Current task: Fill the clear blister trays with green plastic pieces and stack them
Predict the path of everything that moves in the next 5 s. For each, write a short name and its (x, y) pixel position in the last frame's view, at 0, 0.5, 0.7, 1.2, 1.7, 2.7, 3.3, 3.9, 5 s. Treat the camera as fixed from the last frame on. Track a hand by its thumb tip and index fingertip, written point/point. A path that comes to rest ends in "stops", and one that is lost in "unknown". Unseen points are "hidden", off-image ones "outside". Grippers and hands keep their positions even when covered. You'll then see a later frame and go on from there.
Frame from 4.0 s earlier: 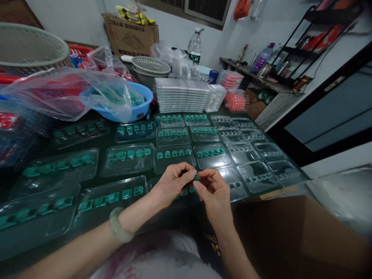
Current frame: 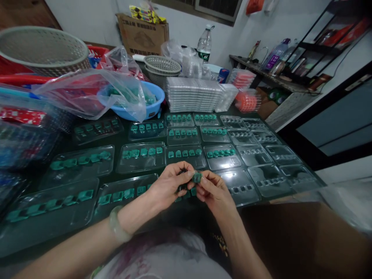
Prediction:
handful of green plastic cubes: (183, 183) (185, 193) (191, 197) (197, 200) (192, 185) (199, 193) (198, 196) (201, 202) (207, 202)
translucent green plastic cube: (197, 177) (202, 185) (209, 191) (232, 192) (221, 190) hidden hidden hidden (224, 190)
translucent green plastic cube: hidden hidden hidden hidden hidden (206, 190) (212, 189) (215, 196) (240, 200)
left hand: (195, 173)/(194, 176) (200, 181)/(196, 178) (205, 187)/(203, 185) (213, 192)/(213, 190) (203, 177)/(203, 176) (210, 187)/(215, 183) (213, 180)/(214, 187) (221, 190)/(219, 198) (225, 192)/(226, 194)
right hand: (202, 179)/(202, 183) (205, 185)/(206, 190) (212, 198)/(214, 182) (234, 198)/(231, 191) (226, 194)/(221, 189) (214, 198)/(209, 190) (218, 189)/(219, 185) (221, 196)/(225, 188) (243, 207)/(241, 198)

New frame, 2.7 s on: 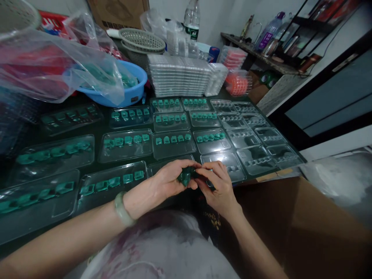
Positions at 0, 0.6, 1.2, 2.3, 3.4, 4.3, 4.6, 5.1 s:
handful of green plastic cubes: (185, 176) (185, 178) (186, 183) (194, 183) (194, 177) (197, 173) (200, 172) (198, 184)
translucent green plastic cube: (193, 172) (199, 171) (201, 176) (226, 180) hidden hidden hidden hidden
translucent green plastic cube: hidden hidden hidden hidden (204, 169) (211, 172) stops
left hand: (197, 169)/(202, 165) (200, 162)/(201, 168) (207, 170)/(205, 178) (211, 173)/(213, 175) (204, 162)/(211, 165) (213, 174)/(211, 173) (215, 176)/(215, 171) (213, 171)/(217, 171)
right hand: (201, 179)/(196, 172) (205, 170)/(206, 166) (207, 176)/(211, 169) (230, 185)/(228, 178) (214, 175)/(209, 170) (213, 178)/(212, 176) (216, 177)/(212, 180) (217, 178)/(215, 182)

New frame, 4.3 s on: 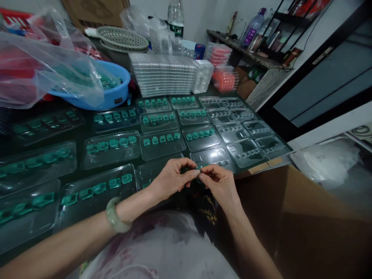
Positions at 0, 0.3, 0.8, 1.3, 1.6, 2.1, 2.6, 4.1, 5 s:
handful of green plastic cubes: (184, 171) (186, 171) (185, 182) (185, 176) (186, 187) (192, 217) (187, 192) (176, 167) (177, 167)
translucent green plastic cube: (198, 169) (200, 169) (200, 170) (198, 177) (203, 188) (213, 216) (222, 170) hidden hidden
translucent green plastic cube: hidden hidden hidden hidden hidden hidden hidden (180, 166) (194, 166)
left hand: (200, 171)/(199, 170) (201, 173)/(202, 168) (199, 168)/(204, 167) (203, 182)/(197, 182) (203, 186)/(198, 190) (209, 201)/(207, 209) (202, 180)/(203, 183) (179, 151)/(183, 155) (194, 166)/(190, 167)
right hand: (201, 175)/(200, 173) (203, 174)/(200, 177) (204, 174)/(202, 179) (201, 179)/(201, 184) (205, 186)/(205, 191) (216, 217)/(212, 209) (226, 174)/(221, 168) (186, 171)/(183, 168) (193, 167)/(191, 168)

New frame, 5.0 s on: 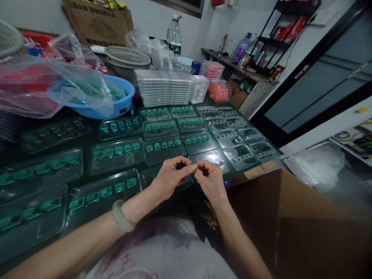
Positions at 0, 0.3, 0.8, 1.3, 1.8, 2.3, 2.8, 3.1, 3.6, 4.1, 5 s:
handful of green plastic cubes: (181, 168) (183, 180) (190, 180) (192, 174) (189, 170) (193, 169) (194, 171) (197, 176) (192, 176) (194, 169) hidden
translucent green plastic cube: (196, 167) (196, 170) (203, 172) (222, 162) (217, 160) stops
translucent green plastic cube: hidden hidden hidden hidden hidden (195, 171) (218, 163) (219, 165) (204, 168) (209, 168) (210, 172)
left hand: (197, 167)/(192, 168) (196, 168)/(195, 172) (202, 166)/(200, 169) (204, 165)/(205, 167) (197, 158)/(200, 162) (192, 153)/(200, 160) (197, 161)/(199, 163) (206, 165)/(208, 168) (204, 165)/(202, 171) (208, 168)/(208, 169) (210, 176)/(214, 181)
right hand: (195, 169)/(193, 170) (198, 171)/(197, 173) (203, 179)/(203, 169) (225, 165)/(222, 160) (218, 163)/(215, 164) (201, 177)/(196, 164) (222, 167)/(220, 160) (222, 169)/(221, 162) (205, 172)/(206, 168) (210, 174)/(208, 167) (210, 176)/(207, 171)

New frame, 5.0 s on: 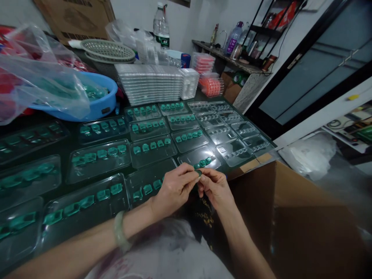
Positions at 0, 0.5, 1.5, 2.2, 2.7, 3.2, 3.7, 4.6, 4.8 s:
translucent green plastic cube: (199, 173) (216, 159) (215, 156) (212, 155) (213, 157) (214, 158) (216, 154) hidden hidden
translucent green plastic cube: hidden hidden hidden hidden (180, 161) hidden hidden hidden (85, 145)
left hand: (198, 178)/(204, 183) (190, 168)/(192, 166) (193, 172)/(194, 172) (189, 169)/(192, 164) (183, 168)/(189, 158) (188, 164)/(191, 160) (183, 163)/(184, 160) (97, 154)/(100, 156) (81, 146)/(85, 143)
right hand: (200, 177)/(196, 172) (219, 160)/(216, 157) (215, 159)/(214, 156) (214, 158)/(213, 159) (219, 156)/(216, 150) (215, 159)/(214, 155) (213, 157)/(213, 152) outside (53, 44)/(55, 39)

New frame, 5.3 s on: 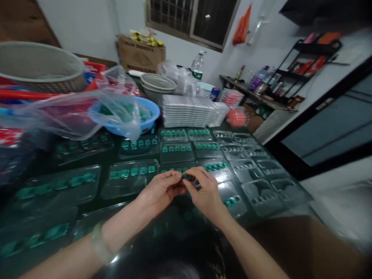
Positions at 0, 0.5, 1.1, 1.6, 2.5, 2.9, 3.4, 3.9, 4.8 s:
translucent green plastic cube: (186, 177) (246, 192) (241, 197) (242, 198) (244, 199) (241, 185) (220, 188) (221, 200) (214, 211)
left hand: (182, 175)/(182, 176) (186, 179)/(188, 178) (201, 183)/(202, 184) (229, 189)/(228, 190) (245, 199)/(248, 201) (244, 188)/(248, 186) (221, 191)/(223, 186) (225, 201)/(225, 206) (215, 218)/(208, 217)
right hand: (188, 181)/(184, 175) (247, 192)/(245, 190) (240, 196)/(238, 195) (243, 199)/(241, 187) (249, 219)/(250, 223) (278, 250)/(283, 255) (233, 205)/(230, 193) (225, 205)/(223, 198) (219, 210)/(217, 217)

